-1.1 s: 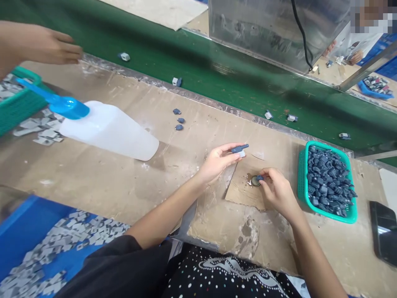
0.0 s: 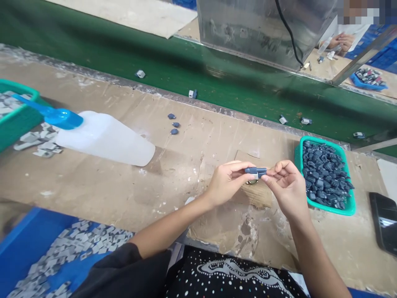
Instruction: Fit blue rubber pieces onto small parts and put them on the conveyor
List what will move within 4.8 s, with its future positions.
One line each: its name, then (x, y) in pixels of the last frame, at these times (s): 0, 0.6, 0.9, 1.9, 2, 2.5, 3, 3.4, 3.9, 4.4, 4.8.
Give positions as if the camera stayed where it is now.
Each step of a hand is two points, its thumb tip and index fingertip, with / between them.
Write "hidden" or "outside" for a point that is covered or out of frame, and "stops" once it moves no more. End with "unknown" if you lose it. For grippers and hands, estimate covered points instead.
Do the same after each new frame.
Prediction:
small grey and blue part: (253, 172) (278, 107) (281, 114) stops
small grey and blue part: (283, 120) (283, 120) (294, 128) (231, 151) (232, 149) (242, 158) (248, 168) (269, 149) (260, 104) stops
small grey and blue part: (193, 94) (193, 94) (193, 94) (193, 94) (193, 94) (193, 94) (193, 94) (193, 94) (193, 94) (265, 117) (229, 152)
blue rubber piece: (262, 172) (256, 109) hidden hidden hidden hidden hidden hidden hidden hidden hidden
blue rubber piece: hidden hidden hidden (262, 175) (257, 177) (268, 168) (255, 167) (275, 152) hidden hidden hidden
blue rubber piece: hidden hidden hidden hidden hidden hidden hidden hidden hidden (315, 171) (267, 177)
left hand: (255, 178)/(258, 172) (257, 110)/(258, 108) (311, 109)/(306, 108) (233, 150)/(233, 144) (234, 155)/(234, 145) (244, 164)/(246, 162) (251, 174)/(250, 169) (266, 152)/(264, 145) (257, 106)/(256, 97) (274, 123)/(275, 115) (232, 154)/(234, 147)
right hand: (263, 177)/(277, 174) (353, 175)/(349, 167) (336, 168)/(331, 163) (263, 177)/(261, 175) (260, 179)/(258, 178) (268, 169)/(280, 164) (255, 171)/(269, 163) (295, 167)/(301, 157) (321, 168)/(314, 166) (317, 174)/(316, 170) (269, 177)/(267, 174)

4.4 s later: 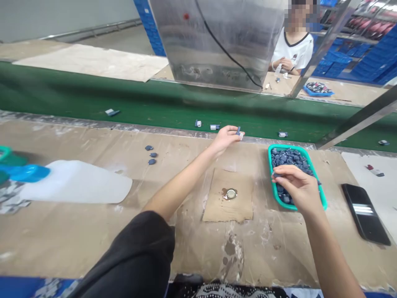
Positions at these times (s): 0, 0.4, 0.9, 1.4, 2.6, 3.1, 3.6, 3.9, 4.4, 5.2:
small grey and blue part: (239, 132) (198, 172) (195, 179) (203, 191) hidden (221, 132) stops
small grey and blue part: (198, 123) (198, 123) (198, 123) (198, 123) (198, 123) (255, 126) (196, 190) (185, 200) (194, 204) (216, 209)
blue rubber piece: (275, 176) (240, 189) (228, 193) (225, 189) hidden hidden hidden hidden hidden hidden
blue rubber piece: hidden hidden hidden hidden hidden hidden (242, 191) (229, 195) (225, 193) (235, 197)
left hand: (240, 139)/(240, 132) (203, 174)/(206, 167) (209, 181)/(209, 176) (219, 193)/(218, 186) (221, 123)/(224, 118) (255, 125)/(254, 122) (217, 188)/(215, 178) (215, 194)/(216, 183) (221, 202)/(222, 190) (228, 201)/(234, 193)
right hand: (276, 179)/(275, 175) (241, 189)/(239, 187) (233, 195)/(229, 194) (223, 189)/(236, 181) (287, 162)/(275, 161) (294, 164)/(283, 160) (243, 193)/(241, 192) (234, 195)/(233, 199) (225, 196)/(238, 189) (233, 202)/(251, 203)

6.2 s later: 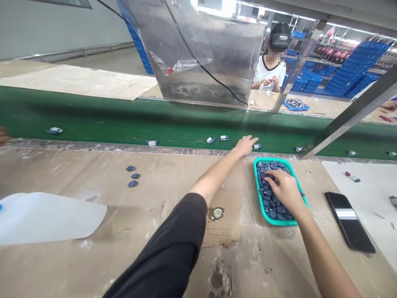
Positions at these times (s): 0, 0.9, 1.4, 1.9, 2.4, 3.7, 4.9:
small grey and blue part: (210, 140) (194, 179) (210, 195) (225, 202) (231, 208) (247, 144) (247, 144)
small grey and blue part: (152, 143) (152, 143) (152, 143) (152, 143) (152, 143) (152, 143) (196, 210)
blue rubber piece: hidden (228, 199) (227, 213) (218, 213) (207, 218) hidden hidden
left hand: (248, 147)/(255, 139) (195, 178)/(200, 173) (200, 212)/(202, 199) (203, 220)/(204, 210) (203, 226)/(204, 215) (214, 149)/(217, 141) (200, 209)/(203, 199)
right hand: (266, 177)/(264, 175) (230, 201)/(225, 199) (229, 215)/(231, 210) (219, 214)/(229, 202) (207, 221)/(223, 205) (264, 190)/(264, 186) (223, 211)/(218, 209)

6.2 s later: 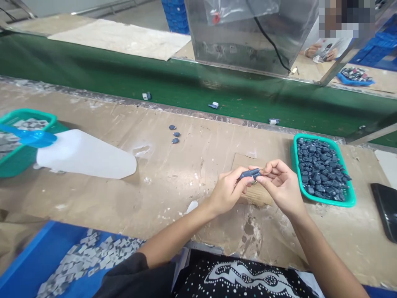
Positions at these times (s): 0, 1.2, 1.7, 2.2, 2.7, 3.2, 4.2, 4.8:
small grey and blue part: (248, 175) (271, 116) stops
small grey and blue part: (214, 105) hidden (232, 159) (232, 160) (239, 164) (259, 126) (254, 115) (254, 115)
small grey and blue part: (146, 96) (146, 96) (146, 96) (146, 96) (146, 96) (146, 96) (225, 143) (227, 158)
blue rubber piece: hidden hidden (266, 173) (255, 174) (251, 165) (259, 129) hidden hidden
blue rubber piece: hidden hidden hidden hidden hidden hidden (272, 178) (251, 179)
right hand: (256, 175)/(267, 173) (330, 158)/(326, 154) (267, 174)/(269, 165) (256, 175)/(259, 168) (252, 168)/(264, 162) (308, 158)/(308, 148) (277, 178)/(274, 177) (258, 180)/(247, 175)

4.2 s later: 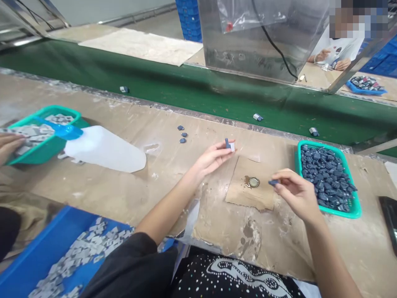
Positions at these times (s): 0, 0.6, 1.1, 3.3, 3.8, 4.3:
small grey and blue part: (230, 146) (229, 160) (247, 170) (229, 110) stops
small grey and blue part: (124, 89) (124, 89) (124, 89) (124, 89) (184, 103) (220, 111)
blue rubber piece: (273, 182) (253, 182) (257, 170) hidden hidden hidden
left hand: (232, 149)/(234, 140) (239, 163)/(239, 157) (252, 174)/(249, 167) (205, 106)/(206, 93) (187, 105)/(183, 102) (225, 119)/(226, 113)
right hand: (278, 183)/(275, 181) (260, 184)/(249, 178) (258, 171)/(266, 161) unknown

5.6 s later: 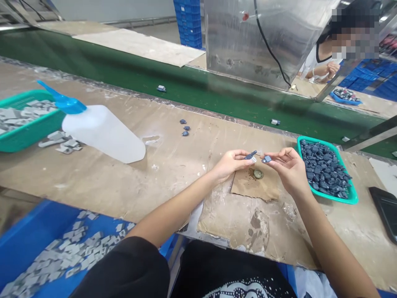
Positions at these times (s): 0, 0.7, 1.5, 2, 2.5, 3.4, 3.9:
small grey and blue part: (251, 156) (253, 165) (256, 162) (262, 116) stops
small grey and blue part: (161, 88) (161, 88) (161, 88) (161, 88) (161, 88) (216, 100) (262, 166)
left hand: (255, 163)/(252, 158) (262, 172)/(251, 166) (275, 177)/(271, 164) unknown
right hand: (268, 162)/(279, 159) (262, 166)/(271, 164) (257, 171)/(265, 167) (282, 122)/(288, 140) (329, 161)/(321, 155) (334, 157)/(329, 153) (293, 163)/(287, 160)

